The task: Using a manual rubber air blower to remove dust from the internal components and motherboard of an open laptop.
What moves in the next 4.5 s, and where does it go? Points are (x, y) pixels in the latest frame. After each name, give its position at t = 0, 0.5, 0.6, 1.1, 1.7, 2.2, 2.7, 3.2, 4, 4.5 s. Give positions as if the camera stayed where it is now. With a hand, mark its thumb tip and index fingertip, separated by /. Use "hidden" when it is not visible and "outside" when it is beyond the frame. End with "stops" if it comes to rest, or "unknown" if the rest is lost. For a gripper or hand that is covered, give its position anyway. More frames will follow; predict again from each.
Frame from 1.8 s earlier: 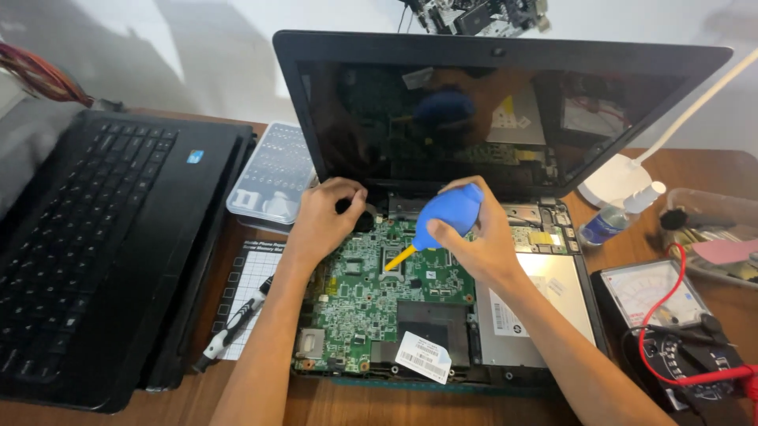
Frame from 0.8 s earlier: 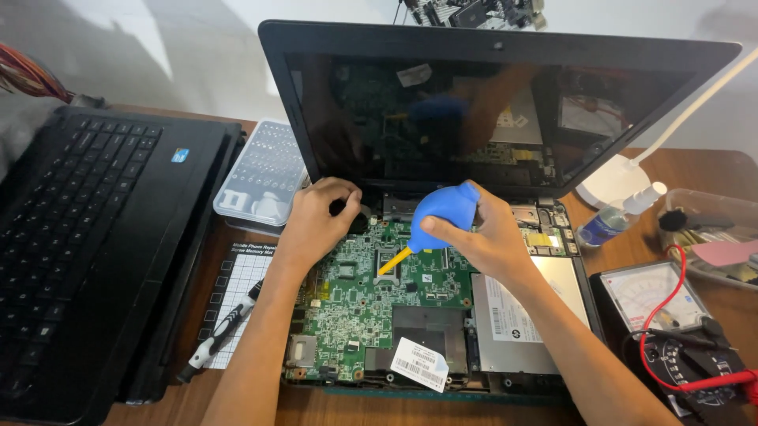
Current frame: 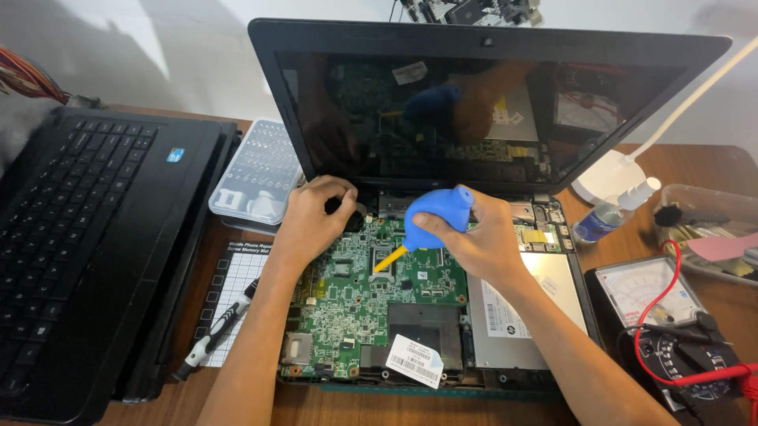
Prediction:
blue rubber air blower with yellow nozzle: (436, 217) (435, 215) (436, 216) (442, 222) (437, 214) (439, 214) (435, 212) (414, 219) (387, 246) (381, 249)
left hand: (352, 189)/(355, 202) (352, 189)/(354, 204) (353, 189)/(353, 204) (352, 189)/(355, 203) (353, 188)/(356, 202) (350, 180)/(358, 201) (323, 166)/(356, 206) (303, 166)/(357, 207) (289, 173)/(354, 199) (294, 175)/(356, 201)
right hand: (416, 218)/(436, 221) (419, 218)/(433, 221) (417, 221)/(433, 216) (415, 228)/(434, 212) (416, 215)/(444, 213) (416, 214)/(448, 211) (411, 221)/(443, 205) (399, 255)/(416, 191) (385, 277)/(383, 222) (382, 275)/(378, 227)

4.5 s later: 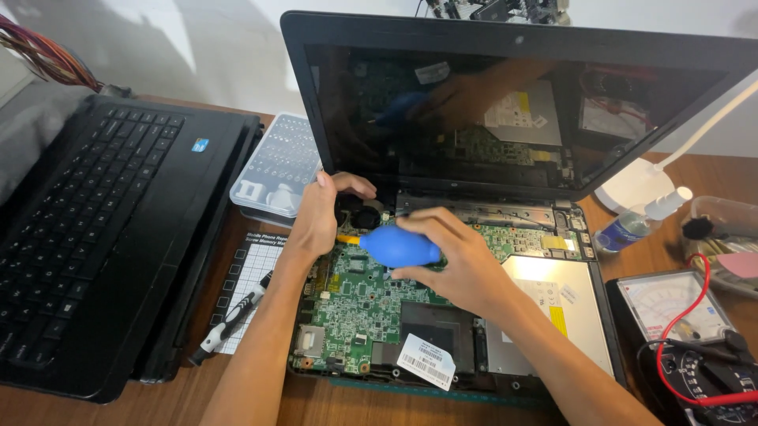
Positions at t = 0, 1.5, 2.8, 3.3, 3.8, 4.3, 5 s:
blue rubber air blower with yellow nozzle: (398, 246) (435, 227) (410, 240) (407, 242) (414, 241) (417, 246) (397, 249)
left hand: (315, 169)/(374, 198) (338, 166)/(380, 199) (345, 162)/(381, 196) (326, 164)/(378, 198) stops
right hand: (397, 273)/(396, 224) (425, 228)/(448, 239) (397, 273)/(409, 215) (397, 273)/(404, 214) (403, 262)/(412, 216) (407, 253)/(429, 248) (392, 280)/(394, 224)

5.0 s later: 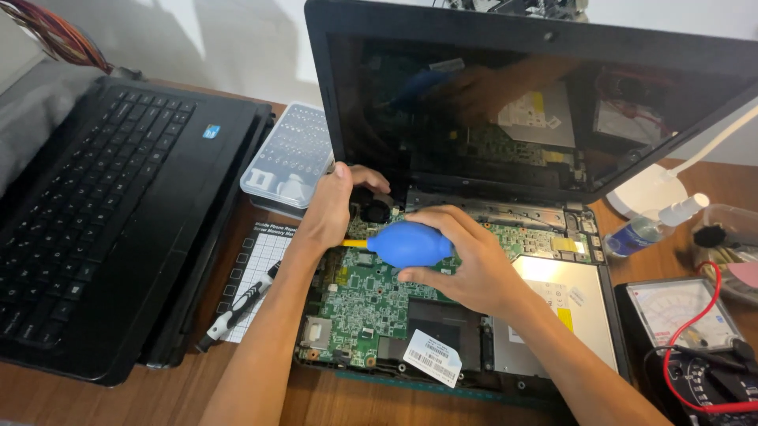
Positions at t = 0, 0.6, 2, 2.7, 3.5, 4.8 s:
blue rubber air blower with yellow nozzle: (409, 245) (408, 257) (406, 270) (405, 260) (405, 267) (461, 214)
right hand: (402, 276)/(406, 219) (403, 281)/(421, 252) (402, 284)/(410, 264) (403, 282)/(406, 241) (401, 290)/(405, 243) (443, 224)/(463, 218)

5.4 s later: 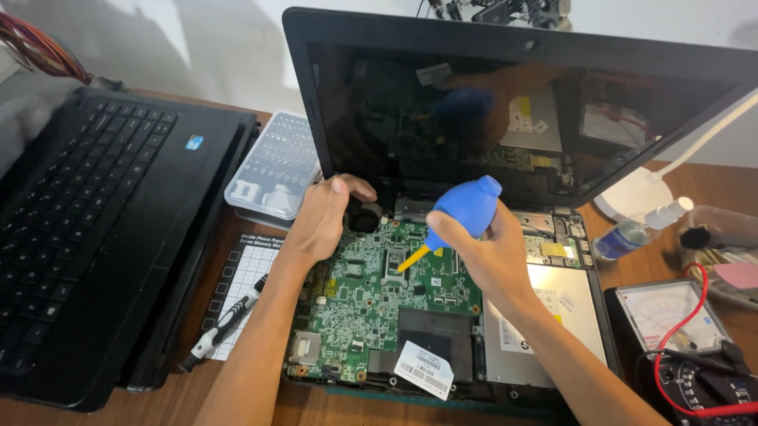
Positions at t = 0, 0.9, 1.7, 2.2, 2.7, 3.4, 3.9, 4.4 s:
blue rubber air blower with yellow nozzle: (459, 214) (461, 215) (461, 216) (461, 223) (459, 220) (448, 231) (448, 229) (427, 245)
right hand: (425, 216)/(447, 223) (429, 216)/(444, 215) (424, 229)/(442, 218) (428, 224)/(453, 226) (427, 226)/(442, 218) (416, 247)/(437, 214) (415, 248)/(437, 200) (408, 260)/(422, 247)

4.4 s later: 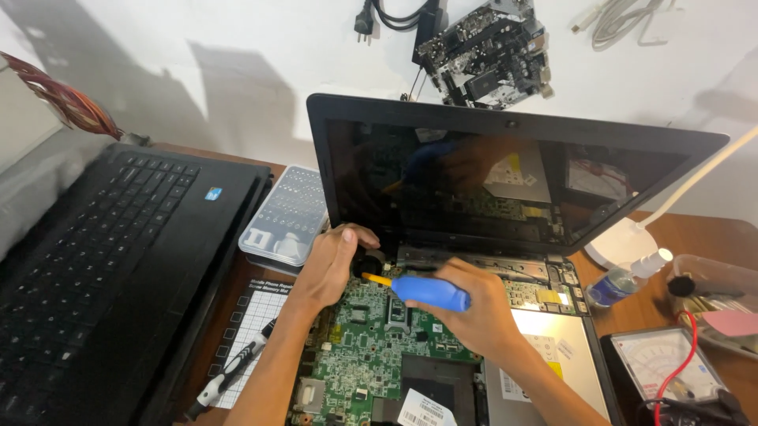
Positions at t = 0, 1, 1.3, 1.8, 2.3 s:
left hand: (350, 230)/(379, 247) (353, 231)/(381, 247) (361, 240)/(383, 246) stops
right hand: (410, 307)/(423, 294) (406, 304)/(430, 273) (407, 304)/(434, 286) (402, 312)/(418, 268) (410, 311)/(436, 260)

